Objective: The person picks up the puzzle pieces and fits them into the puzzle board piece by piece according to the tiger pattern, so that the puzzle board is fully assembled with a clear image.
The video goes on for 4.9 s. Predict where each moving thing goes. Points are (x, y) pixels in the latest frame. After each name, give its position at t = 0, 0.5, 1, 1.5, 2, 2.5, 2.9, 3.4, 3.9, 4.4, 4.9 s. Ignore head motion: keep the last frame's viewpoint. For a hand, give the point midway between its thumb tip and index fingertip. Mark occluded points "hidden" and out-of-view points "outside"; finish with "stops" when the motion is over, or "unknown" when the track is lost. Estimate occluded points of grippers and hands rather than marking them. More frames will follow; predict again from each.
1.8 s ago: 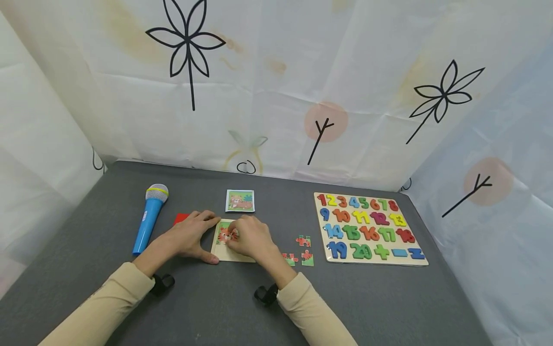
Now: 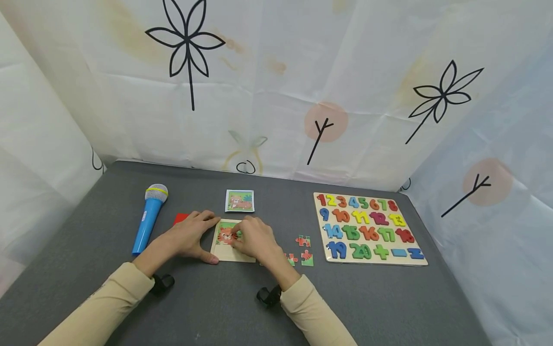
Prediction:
right hand: (229, 241) (228, 244) (229, 243) (230, 243) (244, 235) (275, 234) (293, 237) (298, 242) stops

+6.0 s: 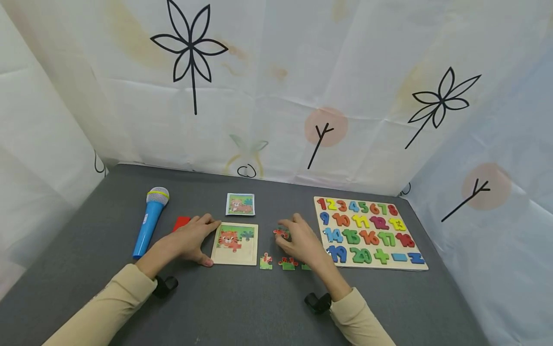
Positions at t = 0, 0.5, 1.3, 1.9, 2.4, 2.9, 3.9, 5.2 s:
orange and teal tiger tail puzzle piece: (282, 235) (258, 237) (247, 242) stops
right hand: (275, 232) (251, 236) (240, 243) (239, 245) (238, 245) (239, 245) (259, 254) (257, 264)

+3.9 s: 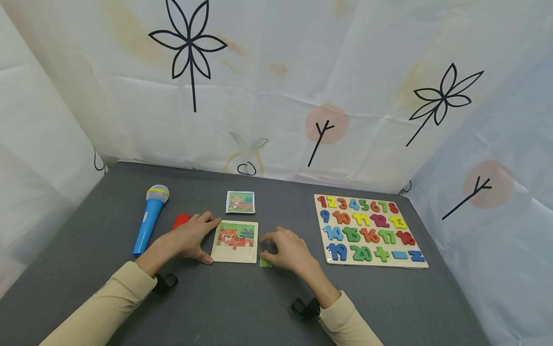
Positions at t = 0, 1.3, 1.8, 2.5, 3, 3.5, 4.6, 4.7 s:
green corner puzzle piece with cream tab: (265, 260) (266, 257) (266, 257) (249, 246) (222, 249) stops
right hand: (258, 252) (257, 262) (257, 263) (241, 253) (215, 256) (216, 254) stops

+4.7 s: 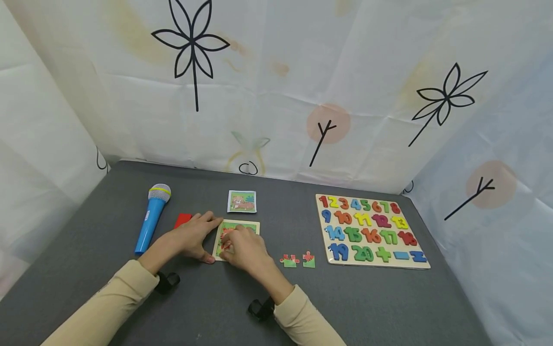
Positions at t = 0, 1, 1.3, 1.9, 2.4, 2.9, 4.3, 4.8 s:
green edge puzzle piece with tiger paws: (290, 260) hidden hidden (289, 258) (289, 259) (290, 258) (237, 247) (234, 248)
right hand: (219, 252) (264, 249) (277, 254) (281, 262) (281, 264) (283, 263) (232, 254) (229, 252)

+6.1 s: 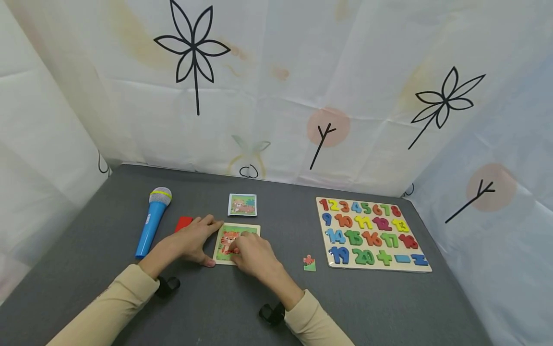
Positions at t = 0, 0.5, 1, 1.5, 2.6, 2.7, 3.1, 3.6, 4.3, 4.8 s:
green corner puzzle piece with orange tab: (309, 263) (309, 263) (309, 263) hidden (310, 260) (310, 260) (309, 259) (297, 255) (256, 251) (249, 252)
right hand: (229, 256) (232, 255) (251, 249) (282, 253) (302, 269) (302, 269) (302, 268) (290, 261) (248, 256) (242, 256)

